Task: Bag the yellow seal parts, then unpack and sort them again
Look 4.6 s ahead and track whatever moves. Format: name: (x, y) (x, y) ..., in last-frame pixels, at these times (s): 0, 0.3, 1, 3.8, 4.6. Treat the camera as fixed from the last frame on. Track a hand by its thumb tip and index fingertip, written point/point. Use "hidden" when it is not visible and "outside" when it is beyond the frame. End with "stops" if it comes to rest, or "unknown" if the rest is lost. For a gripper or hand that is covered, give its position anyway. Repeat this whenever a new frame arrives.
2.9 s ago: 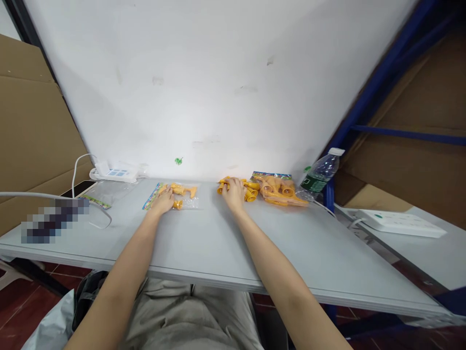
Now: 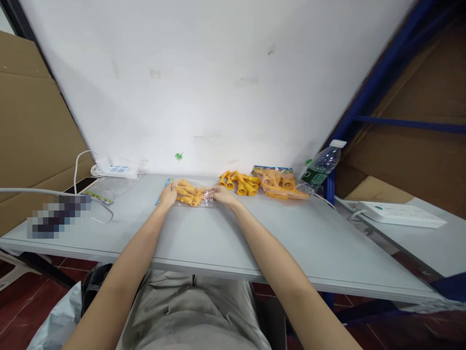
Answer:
clear plastic bag with colorful header: (186, 194) (185, 193) (178, 189) (188, 195) (185, 194)
yellow plastic seal part: hidden hidden (218, 187) (195, 195) (196, 195)
left hand: (173, 183)/(175, 182) (175, 186)/(179, 181) (168, 186)/(169, 180) (187, 189)/(181, 180) (181, 185)/(183, 180)
right hand: (210, 197)/(204, 194) (207, 195)/(202, 195) (218, 188)/(214, 182) (202, 199)/(197, 200) (203, 194)/(206, 194)

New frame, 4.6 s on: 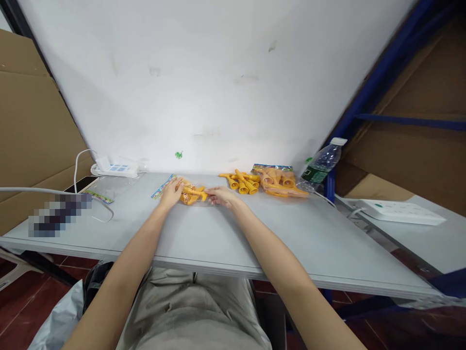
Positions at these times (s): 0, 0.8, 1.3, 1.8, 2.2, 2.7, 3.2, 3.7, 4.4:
clear plastic bag with colorful header: (185, 193) (187, 192) (186, 194) (183, 194) (193, 200) (201, 210) (196, 208) stops
left hand: (181, 183)/(183, 179) (166, 181)/(168, 181) (172, 184)/(171, 179) (171, 187)/(173, 177) (183, 187)/(184, 185) (181, 191)/(179, 192) (178, 187)/(178, 185) (185, 186)/(184, 184) (185, 179)/(182, 182)
right hand: (203, 193)/(206, 193) (199, 190)/(202, 195) (203, 191)/(201, 195) (200, 190)/(202, 195) (216, 186)/(217, 184) unknown

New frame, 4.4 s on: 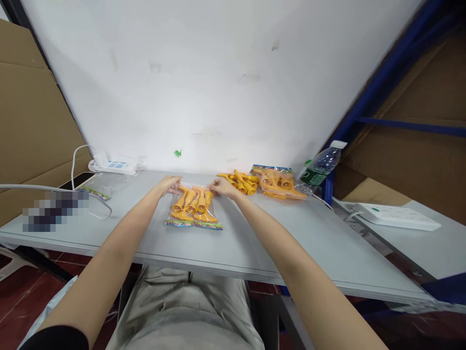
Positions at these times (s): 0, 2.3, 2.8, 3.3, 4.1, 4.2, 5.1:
clear plastic bag with colorful header: (194, 206) hidden (278, 177) stops
clear plastic bag with colorful header: (107, 186) (107, 186) (107, 186) (110, 186) (168, 184) stops
yellow plastic seal part: hidden hidden hidden hidden (226, 185) (226, 185) (205, 191)
left hand: (183, 178)/(181, 180) (168, 185)/(166, 180) (135, 185)/(132, 178) (131, 185)/(131, 188) (172, 190)/(173, 187) (173, 191)/(174, 186) (168, 190)/(173, 188)

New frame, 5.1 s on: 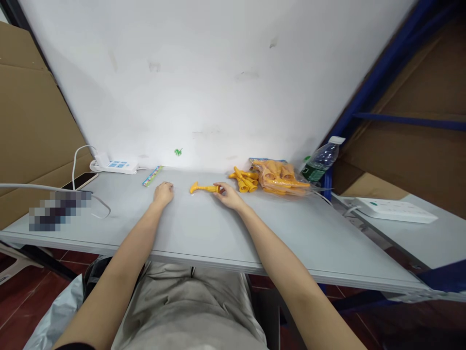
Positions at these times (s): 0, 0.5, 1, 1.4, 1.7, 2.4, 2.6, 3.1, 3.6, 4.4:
clear plastic bag with colorful header: (171, 183) (168, 184) (166, 184) (175, 185) (178, 186) (196, 191) (196, 191) (194, 190) (192, 191) (187, 187)
yellow plastic seal part: (205, 189) (205, 191) (203, 190) (200, 190) (195, 190) (191, 188) (192, 188) (190, 188) (190, 193) (182, 189)
left hand: (169, 189)/(174, 186) (187, 189)/(181, 186) (184, 193)/(184, 192) (192, 192)/(195, 192) (186, 185)/(186, 185) (171, 187)/(176, 185) (174, 187)/(178, 184) (174, 186)/(178, 185) (182, 189)/(187, 188) (175, 188)/(177, 185)
right hand: (214, 193)/(212, 185) (213, 196)/(212, 188) (209, 196)/(209, 189) (203, 194)/(202, 187) (195, 197)/(196, 189) (197, 198)/(197, 189) (198, 195)/(200, 188) (196, 196)/(196, 189) (198, 195)/(195, 191) (234, 187)/(234, 181)

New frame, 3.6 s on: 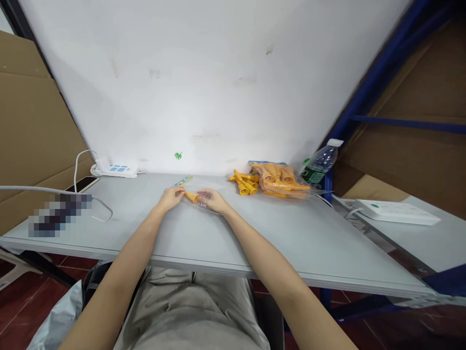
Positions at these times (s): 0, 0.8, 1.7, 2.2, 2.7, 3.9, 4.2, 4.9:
clear plastic bag with colorful header: (192, 194) (188, 191) (188, 191) (188, 191) (183, 189) (196, 198) (196, 198) (188, 192)
yellow plastic seal part: (190, 196) (183, 193) (183, 193) (183, 193) (178, 191) (193, 203) (194, 203) (185, 197)
yellow plastic seal part: hidden (239, 179) (234, 180) (237, 176) (229, 177) (194, 187) (195, 186) (189, 185)
left hand: (183, 192)/(188, 192) (175, 192)/(178, 189) (175, 191)/(178, 189) (175, 192)/(178, 189) (170, 189)/(173, 189) (189, 193)/(192, 191) (189, 194)/(192, 192) (179, 191)/(181, 187)
right hand: (199, 198)/(196, 195) (234, 190)/(234, 184) (237, 179)/(239, 173) (238, 174)/(241, 167) (232, 171)/(233, 165) (208, 195)/(205, 198) (208, 196)/(204, 198) (210, 191)/(205, 191)

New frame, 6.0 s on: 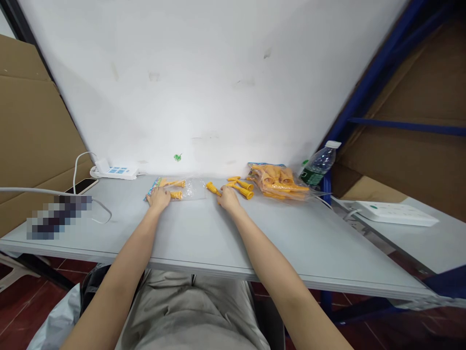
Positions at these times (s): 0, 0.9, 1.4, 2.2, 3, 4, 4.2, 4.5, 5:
clear plastic bag with colorful header: (177, 191) (183, 198) (185, 200) (186, 197) (190, 197) (186, 192) (187, 193) stops
yellow plastic seal part: (174, 195) (182, 205) (185, 206) (186, 204) stops
yellow plastic seal part: (174, 184) (186, 190) (187, 192) (184, 188) stops
yellow plastic seal part: (215, 190) (205, 192) (206, 192) (193, 195) stops
yellow plastic seal part: (244, 192) (244, 192) (244, 192) (244, 192) (244, 192) (235, 188) (225, 196) (219, 196) (206, 197)
left hand: (165, 190)/(165, 188) (180, 196)/(183, 188) (183, 198)/(186, 190) (180, 193)/(178, 187) (178, 193)/(181, 186) (173, 191)/(175, 183) (173, 192)/(175, 184) stops
right hand: (222, 198)/(219, 193) (214, 196)/(212, 199) (216, 197)/(215, 198) (199, 196)/(199, 191) (193, 194)/(197, 189) (236, 191)/(236, 191) (228, 191)/(224, 191) (228, 198)/(221, 194) (212, 199)/(206, 198)

